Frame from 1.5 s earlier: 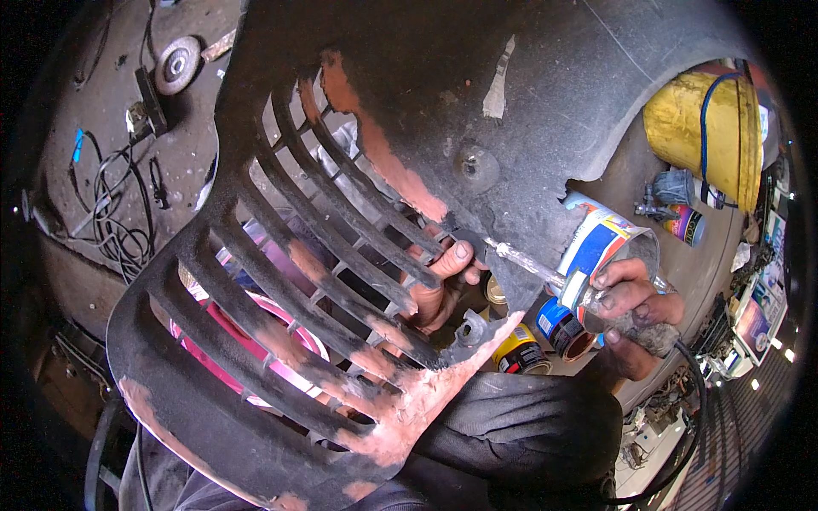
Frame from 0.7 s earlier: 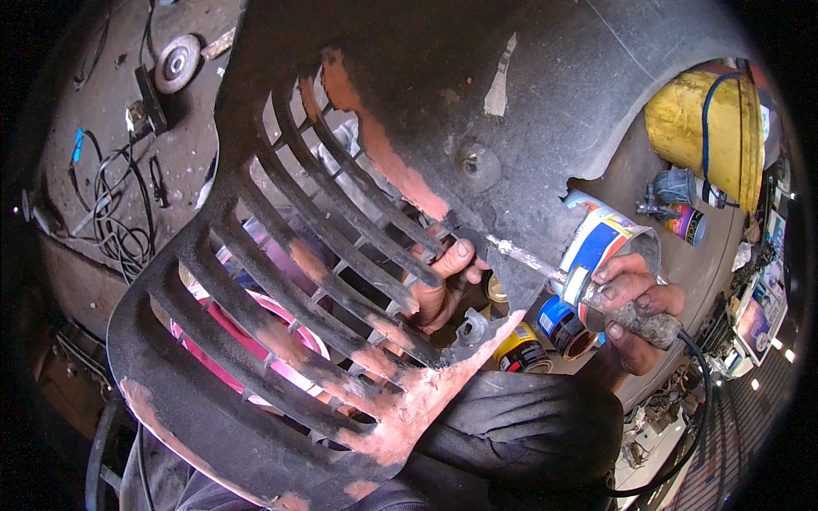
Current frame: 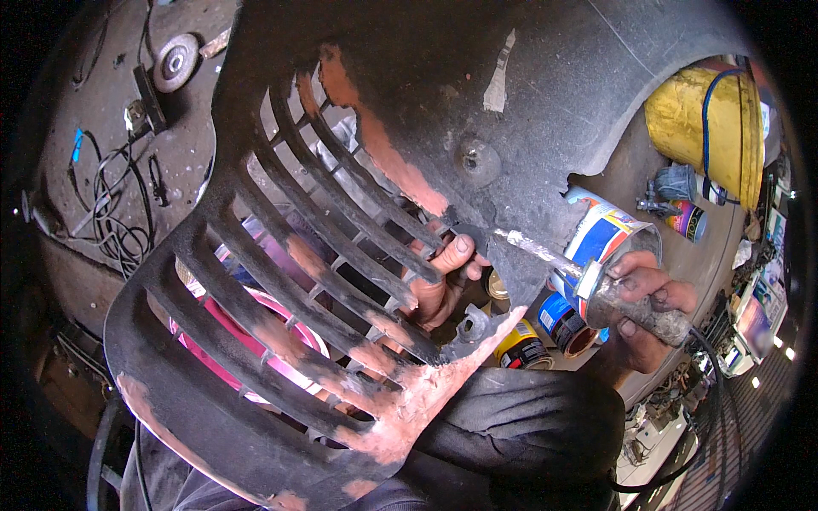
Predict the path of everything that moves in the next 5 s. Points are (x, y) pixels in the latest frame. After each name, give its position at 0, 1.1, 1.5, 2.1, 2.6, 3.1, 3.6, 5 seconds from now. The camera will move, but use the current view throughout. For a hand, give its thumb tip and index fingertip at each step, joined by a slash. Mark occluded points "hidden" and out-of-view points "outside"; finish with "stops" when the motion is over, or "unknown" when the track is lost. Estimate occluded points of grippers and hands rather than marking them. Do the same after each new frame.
corded soldering iron: (592, 282) (584, 290) (630, 272) (555, 230) (536, 244) (601, 280) (590, 315) (566, 322)
left hand: (463, 235)/(468, 240) (464, 234)/(466, 239) (464, 235)/(463, 239) (462, 237)/(457, 238) (463, 234)/(457, 231) (466, 234)/(461, 233) (472, 232)/(467, 226) (474, 228)/(479, 261)
right hand: (620, 334)/(663, 297) (609, 339)/(652, 301) (641, 331)/(693, 309) (554, 289)/(574, 269) (549, 296)/(544, 298) (626, 342)/(650, 322) (626, 385)/(656, 335) (594, 421)/(633, 353)

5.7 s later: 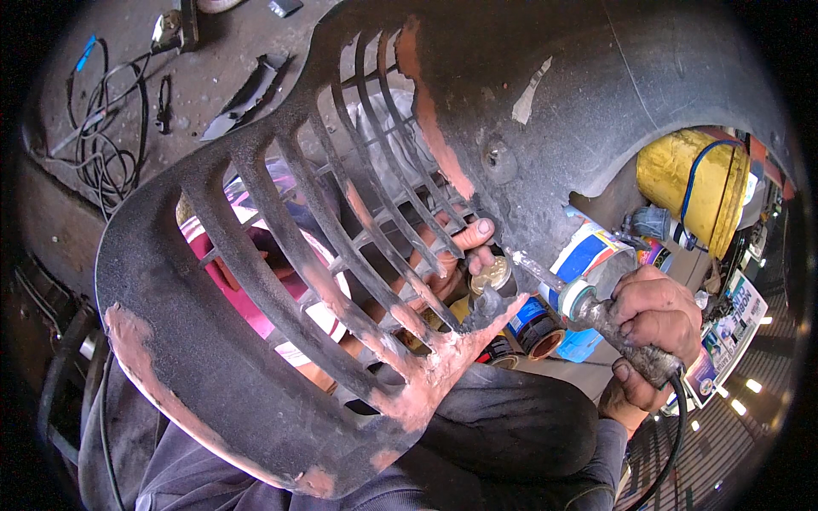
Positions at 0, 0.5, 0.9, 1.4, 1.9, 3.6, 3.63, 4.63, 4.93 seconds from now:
corded soldering iron: (583, 304) (579, 303) (582, 308) (643, 315) (600, 313) hidden hidden hidden hidden
small black plastic piece: (492, 220) (489, 219) (493, 220) (489, 221) (483, 224) (480, 227) (479, 227) stops
left hand: (484, 228)/(475, 250) (482, 223)/(476, 245) (483, 222)/(482, 251) (480, 222)/(475, 244) (481, 220)/(466, 229) (474, 226)/(469, 230) (473, 226)/(469, 230) (466, 217)/(468, 234) (465, 227)/(469, 233)
right hand: (603, 391)/(631, 339) (604, 388)/(631, 339) (614, 374)/(629, 343) (659, 399)/(694, 361) (629, 334)/(631, 288) (535, 263)/(514, 243) (534, 263)/(512, 242) (525, 260)/(507, 243) (523, 259)/(506, 239)

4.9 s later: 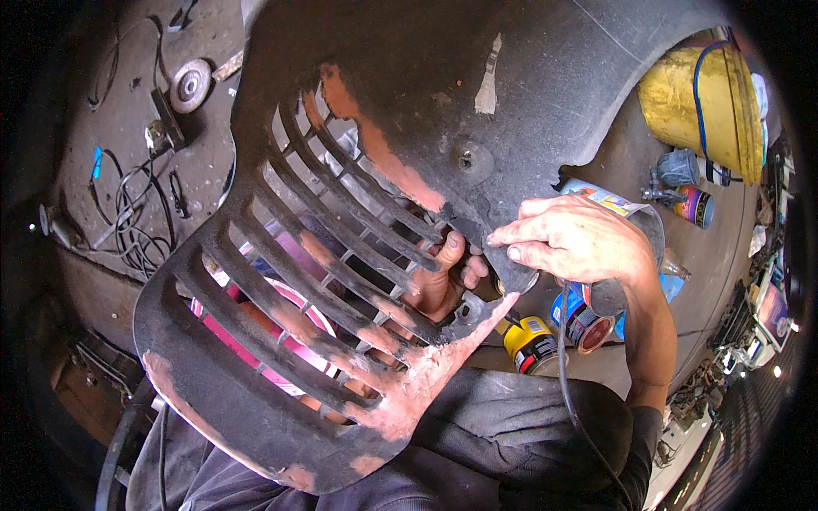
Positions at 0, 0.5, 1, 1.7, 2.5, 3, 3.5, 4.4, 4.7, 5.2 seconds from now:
corded soldering iron: hidden hidden hidden hidden hidden hidden (541, 289) (537, 294) (537, 296) (579, 308)
left hand: (457, 236)/(468, 240) (476, 254)/(476, 256) (481, 239)/(479, 263) (504, 261)/(509, 268) (503, 257)/(497, 272) (501, 255)/(494, 270) (494, 244)/(492, 254) (471, 228)/(484, 254) (488, 239)/(482, 258) (486, 239)/(480, 259)
right hand: (517, 254)/(499, 238) (517, 254)/(501, 239) (519, 255)/(505, 237) (517, 249)/(505, 237) (571, 261)/(571, 236) (565, 292)/(566, 267) (563, 299)/(565, 283) (555, 308)/(554, 290) (555, 311)/(555, 292) (635, 345)/(632, 309)

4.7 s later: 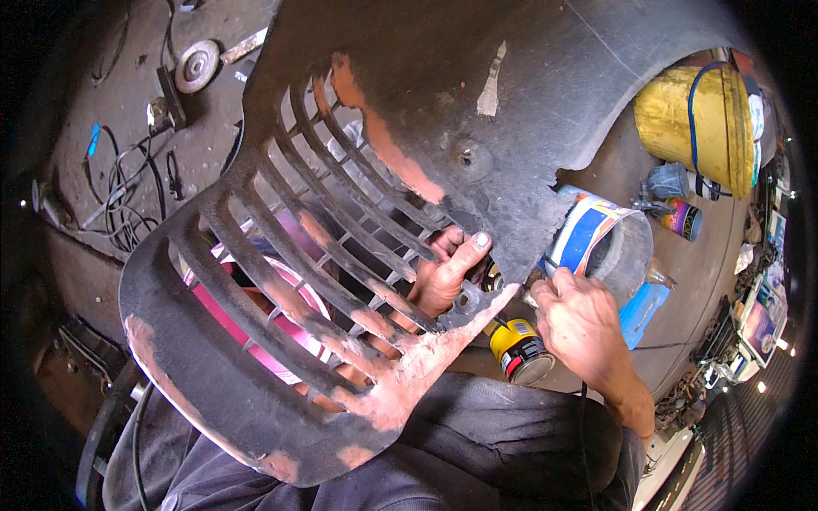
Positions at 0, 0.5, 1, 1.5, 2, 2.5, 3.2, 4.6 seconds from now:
corded soldering iron: (529, 295) (571, 307) (673, 197) (524, 141) (500, 147) (495, 152) (485, 151) (505, 154)
right hand: (547, 310)/(547, 292) (625, 344)/(623, 309) (680, 268)/(680, 218) (528, 237)/(521, 208) (512, 241)/(502, 212) (511, 245)/(500, 219) (508, 242)/(496, 217) (516, 250)/(505, 218)

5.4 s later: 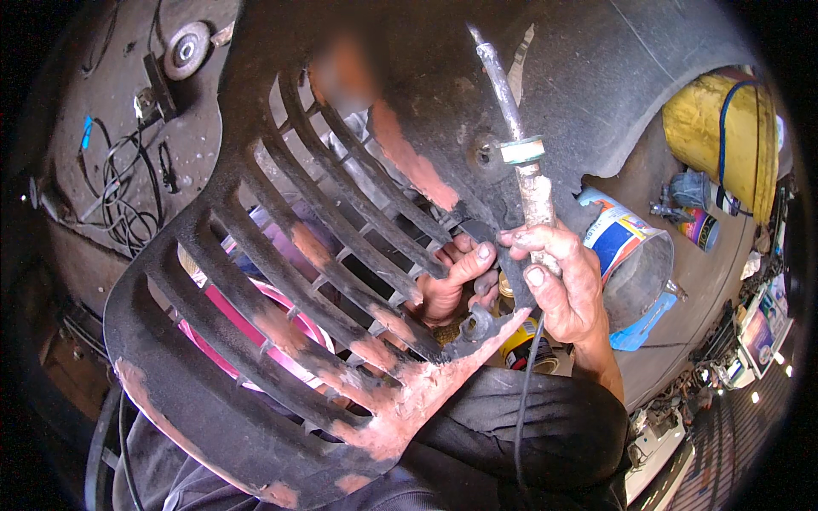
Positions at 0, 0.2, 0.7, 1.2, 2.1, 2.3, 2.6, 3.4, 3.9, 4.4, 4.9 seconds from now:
corded soldering iron: (524, 158) (524, 160) (519, 164) (524, 168) (514, 165) (514, 163) (554, 147) (631, 183) (742, 294) hidden hidden
left hand: (480, 243)/(479, 253) (477, 245)/(480, 263) (476, 237)/(474, 266) (482, 240)/(480, 264) (482, 245)/(483, 256) (486, 248)/(483, 260) (489, 253)/(484, 257) (460, 207)/(449, 198) (451, 239)/(443, 221) (453, 263)/(450, 226) (528, 252)/(463, 258)
right hand: (531, 268)/(521, 237) (533, 268)/(522, 235) (531, 275)/(519, 245) (538, 279)/(526, 249) (532, 273)/(519, 245) (533, 270)/(520, 242) (557, 258)/(546, 223) (603, 305)/(602, 268) (699, 426)/(723, 341) unknown

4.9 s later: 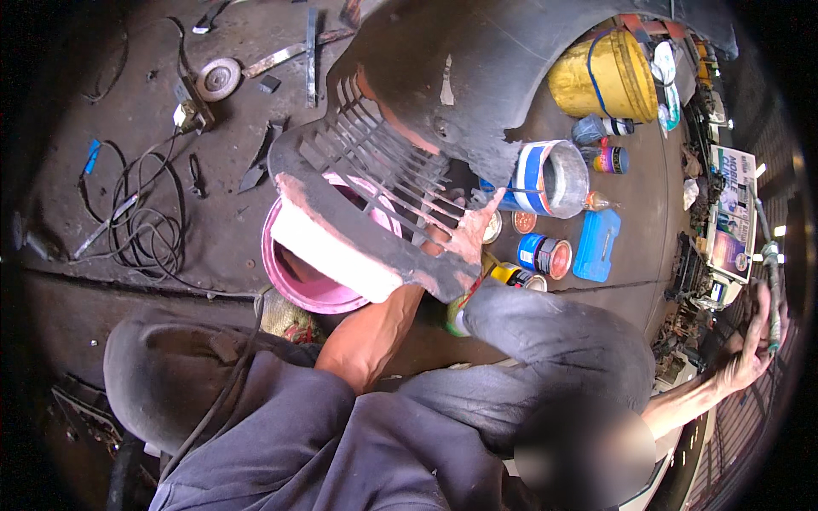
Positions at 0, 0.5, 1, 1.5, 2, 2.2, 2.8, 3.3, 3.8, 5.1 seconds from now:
corded soldering iron: (772, 268) (673, 169) (613, 103) (604, 111) (619, 120) (606, 106) (602, 105) (583, 104) (556, 115) (472, 120)
black plastic bumper with grille: (409, 132) (409, 132) (409, 132) (409, 132) (409, 132) (409, 132) (409, 132) (410, 137) (418, 132) (437, 124)
left hand: (482, 189)/(446, 182) (430, 184)/(439, 182) (419, 185)/(430, 178) (403, 194)/(406, 196) (390, 188)/(385, 183) (416, 185)/(416, 187) (425, 174)/(433, 178) (433, 174)/(435, 174) (436, 168)/(439, 173) (442, 174)/(454, 167)
right hand: (760, 324)/(778, 292) (724, 201)/(713, 162) (662, 121)/(656, 96) (653, 131)/(648, 105) (665, 141)/(655, 103) (649, 124)/(645, 91) (648, 125)/(645, 100) (626, 121)/(625, 97) (593, 131)/(595, 103) (495, 171)/(498, 140)

